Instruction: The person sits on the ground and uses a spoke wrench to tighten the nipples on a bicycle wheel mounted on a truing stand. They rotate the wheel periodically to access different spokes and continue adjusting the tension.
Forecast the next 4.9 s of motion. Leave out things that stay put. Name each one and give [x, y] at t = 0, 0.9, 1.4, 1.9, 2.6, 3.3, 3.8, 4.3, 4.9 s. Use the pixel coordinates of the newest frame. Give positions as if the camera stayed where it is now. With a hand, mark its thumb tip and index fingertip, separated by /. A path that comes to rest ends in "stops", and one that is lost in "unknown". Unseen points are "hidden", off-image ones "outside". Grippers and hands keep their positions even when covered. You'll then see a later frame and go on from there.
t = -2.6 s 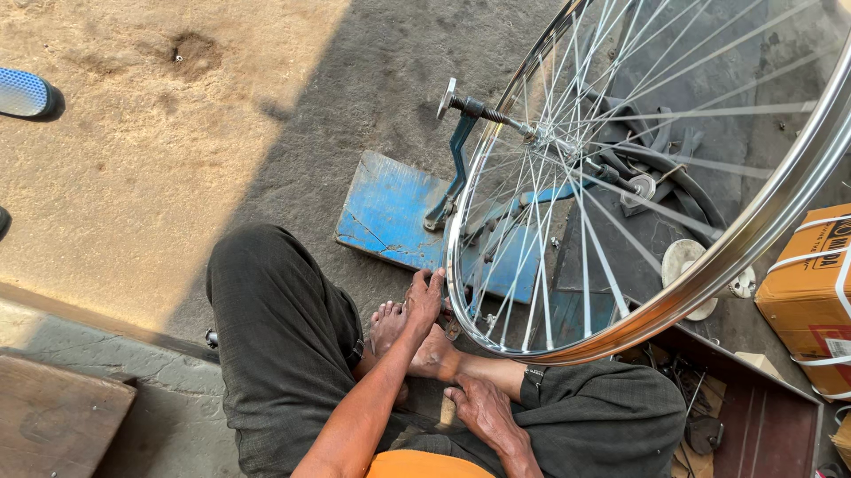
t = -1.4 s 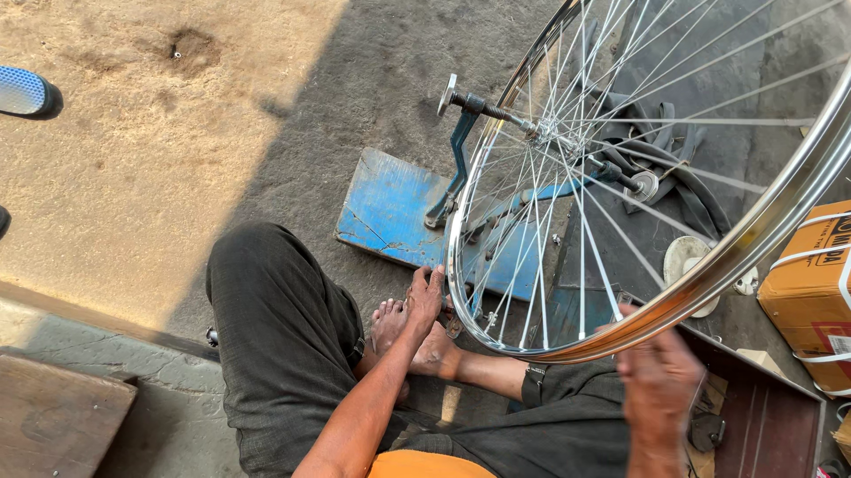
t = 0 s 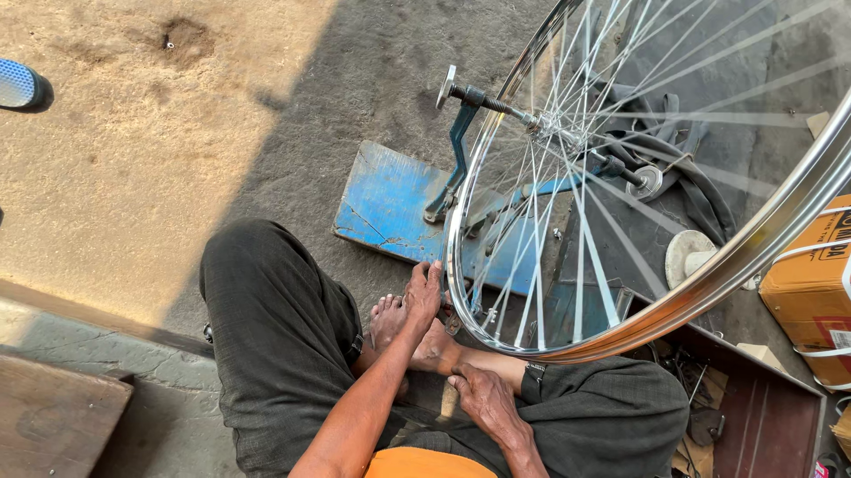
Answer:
left hand: [437, 262]/[425, 264] [438, 263]/[426, 263] [438, 263]/[426, 263] [439, 264]/[426, 263] [440, 263]/[426, 264] [443, 270]/[433, 261] [454, 307]/[451, 273] [445, 313]/[447, 273] [446, 317]/[449, 270]
right hand: [453, 380]/[458, 373] [452, 380]/[457, 372] [452, 381]/[457, 373] [453, 380]/[458, 374] [454, 377]/[458, 371] [847, 327]/[809, 296] [492, 358]/[490, 348] [466, 371]/[468, 362] [464, 371]/[467, 362]

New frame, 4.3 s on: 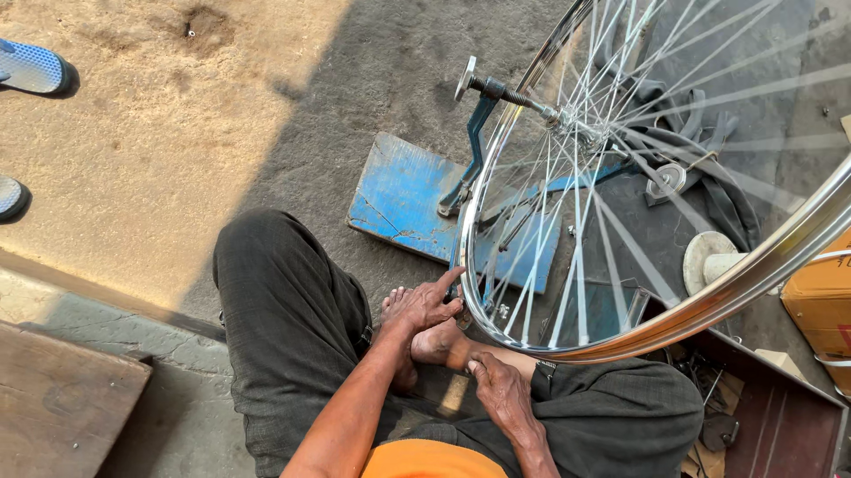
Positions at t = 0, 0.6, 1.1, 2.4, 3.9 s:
left hand: [455, 309]/[458, 268] [456, 313]/[460, 265] [454, 307]/[459, 268] [452, 238]/[451, 254] [453, 295]/[446, 284]
right hand: [474, 367]/[476, 358] [473, 367]/[475, 358] [471, 367]/[474, 358] [488, 355]/[486, 347] [756, 355]/[721, 315]

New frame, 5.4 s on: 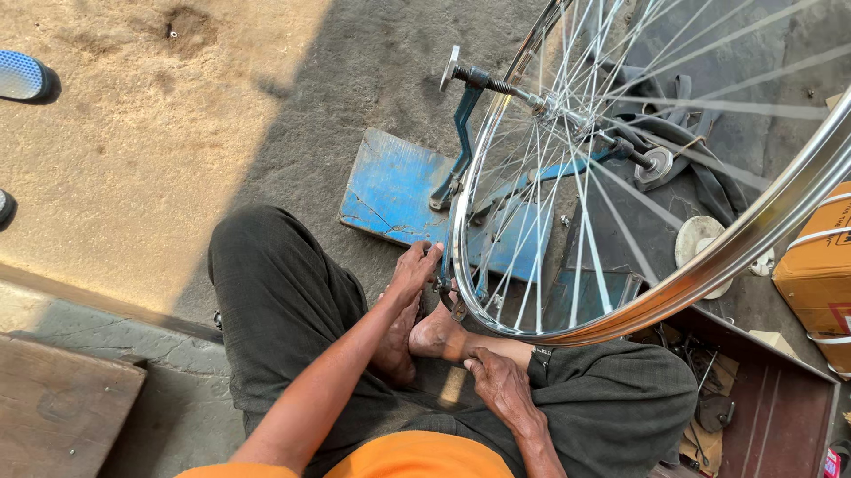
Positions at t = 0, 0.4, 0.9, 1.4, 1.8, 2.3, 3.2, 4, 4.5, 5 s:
left hand: [441, 249]/[432, 248] [456, 290]/[452, 263] [456, 296]/[443, 258] stops
right hand: [469, 364]/[475, 354] [470, 362]/[475, 353] [469, 361]/[474, 350] [587, 312]/[582, 304] [674, 303]/[682, 281] [476, 359]/[477, 349] stops

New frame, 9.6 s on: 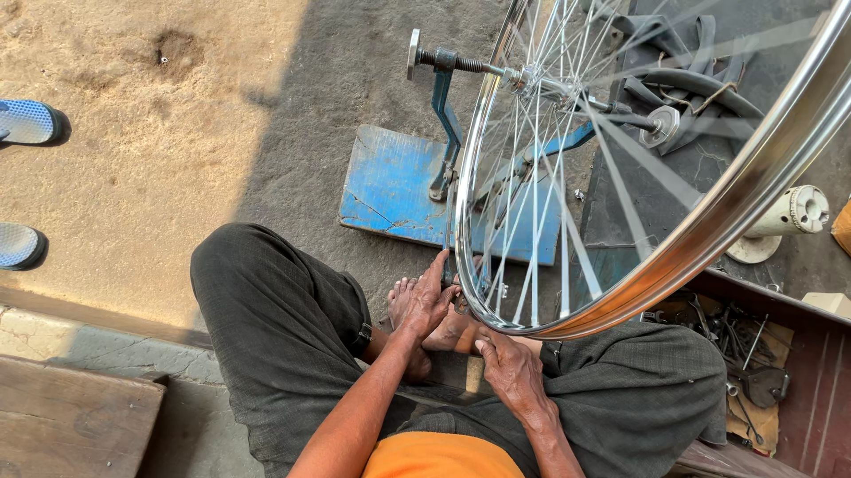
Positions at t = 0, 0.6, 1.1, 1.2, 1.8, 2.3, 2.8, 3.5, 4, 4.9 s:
round metal spoke wrench: hidden hidden hidden hidden hidden hidden [575, 374] [554, 360] [543, 353] [508, 280]
left hand: [461, 289]/[444, 250] [461, 289]/[445, 251] [461, 288]/[444, 250] [461, 288]/[444, 250] [460, 289]/[444, 251] [461, 290]/[444, 251] [461, 289]/[445, 251] [462, 289]/[447, 250] [461, 270]/[447, 236] [507, 251]/[491, 214]
right hand: [480, 344]/[483, 328] [481, 343]/[482, 329] [483, 333]/[495, 305] [482, 332]/[495, 303] [483, 323]/[492, 300] [489, 320]/[489, 304] [545, 346]/[556, 322] [517, 338]/[520, 325] [518, 337]/[520, 334] [514, 285]/[517, 265]

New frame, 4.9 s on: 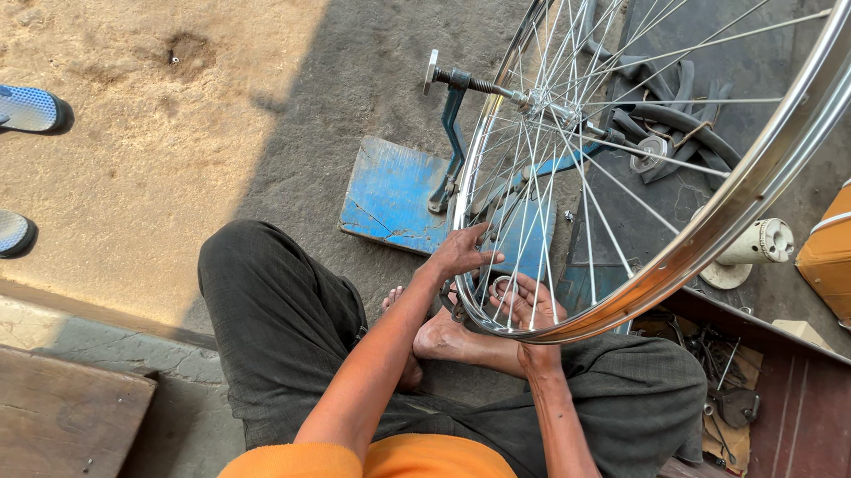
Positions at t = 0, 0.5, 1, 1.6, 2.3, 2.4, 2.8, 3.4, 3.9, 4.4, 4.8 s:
round metal spoke wrench: [504, 288] [504, 281] [511, 275] [509, 274] [519, 264] [517, 263] [512, 266] stops
left hand: [502, 260]/[488, 225] [507, 264]/[494, 233] [508, 262]/[495, 235] [510, 258]/[493, 241] [496, 262]/[491, 265] [497, 264]/[494, 266] [496, 268]/[497, 266] [495, 273]/[497, 269] [498, 268]/[499, 267] [495, 261]/[495, 262] [494, 258]/[495, 260]
right hand: [511, 293]/[513, 275] [512, 282]/[514, 265] [519, 272]/[523, 260] [518, 271]/[519, 261] [535, 265]/[532, 254] [534, 265]/[531, 255] [527, 269]/[527, 255] [528, 263]/[526, 252] [531, 263]/[526, 255] [523, 268]/[524, 253] [517, 273]/[520, 257]

